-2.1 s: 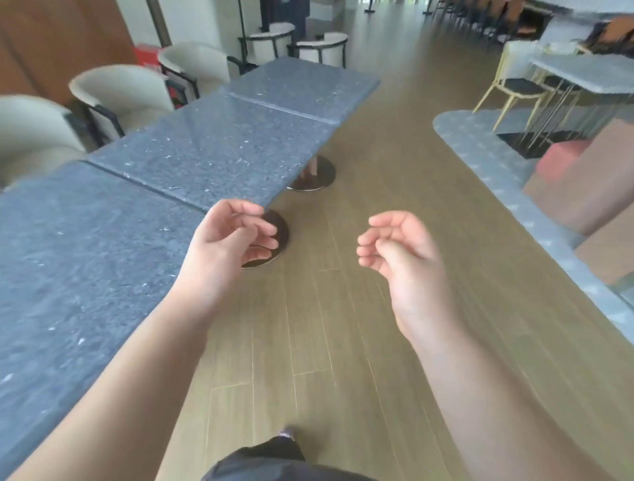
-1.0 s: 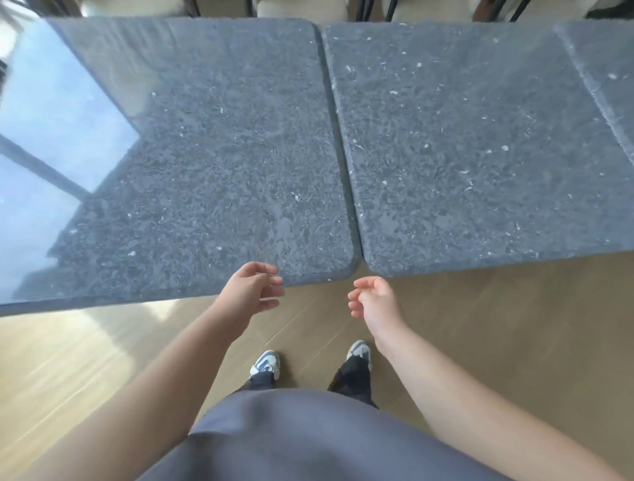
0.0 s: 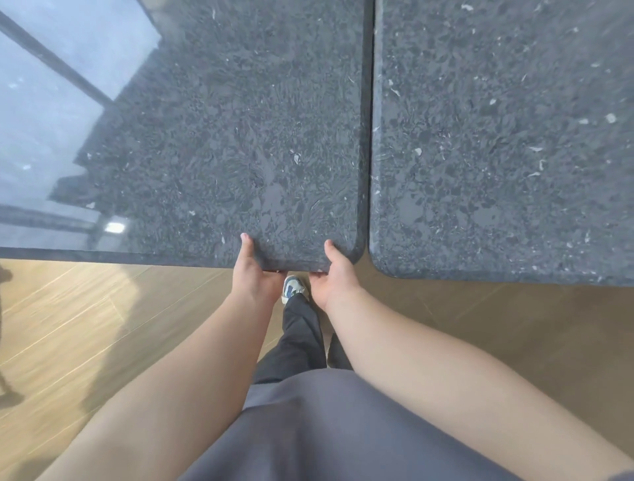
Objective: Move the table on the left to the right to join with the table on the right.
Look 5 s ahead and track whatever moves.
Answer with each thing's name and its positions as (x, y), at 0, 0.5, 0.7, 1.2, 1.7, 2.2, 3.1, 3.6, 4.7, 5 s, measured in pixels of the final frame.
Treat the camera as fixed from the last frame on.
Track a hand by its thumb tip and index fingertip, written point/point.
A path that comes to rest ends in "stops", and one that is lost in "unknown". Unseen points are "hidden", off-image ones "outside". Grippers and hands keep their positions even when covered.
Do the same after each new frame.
dark grey speckled stone-top table: (173, 84) (166, 78) (163, 77) (164, 79) (158, 63) (169, 58) stops
left hand: (254, 227)/(277, 234) (255, 234)/(263, 240) (255, 232)/(263, 237) (255, 230)/(265, 240) (259, 239)/(266, 244) (266, 273)/(277, 268) (236, 280)/(248, 277) (37, 317)/(28, 337) outside outside
right hand: (319, 239)/(320, 245) (320, 242)/(318, 250) (321, 240)/(319, 248) (322, 242)/(317, 249) (324, 250)/(323, 250) (396, 303)/(394, 283) (329, 392)/(340, 369) outside outside outside

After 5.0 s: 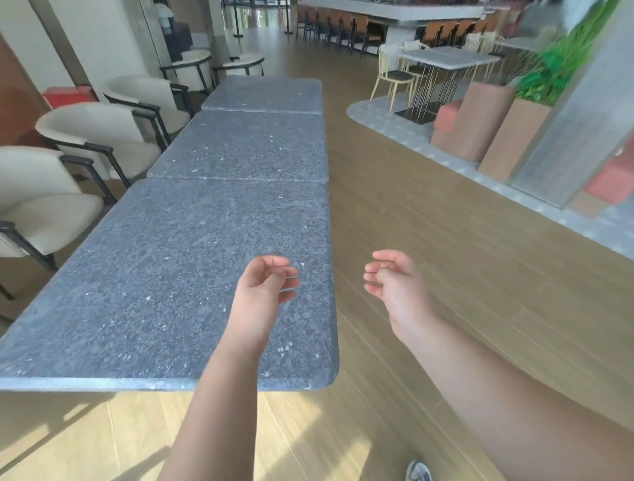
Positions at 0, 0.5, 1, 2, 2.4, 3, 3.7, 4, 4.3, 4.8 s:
dark grey speckled stone-top table: (193, 258) (193, 258) (193, 258) (193, 258) (226, 266) (216, 275) (199, 263) (200, 263) (202, 264) (197, 264)
left hand: (280, 274)/(287, 264) (315, 253)/(322, 246) (342, 241)/(343, 234) (314, 268)/(312, 263) (326, 265)/(332, 267) (316, 268)/(313, 273) stops
right hand: (381, 277)/(374, 256) (404, 255)/(396, 238) (415, 223)/(405, 213) (325, 223)/(331, 234) (314, 221)/(318, 233) stops

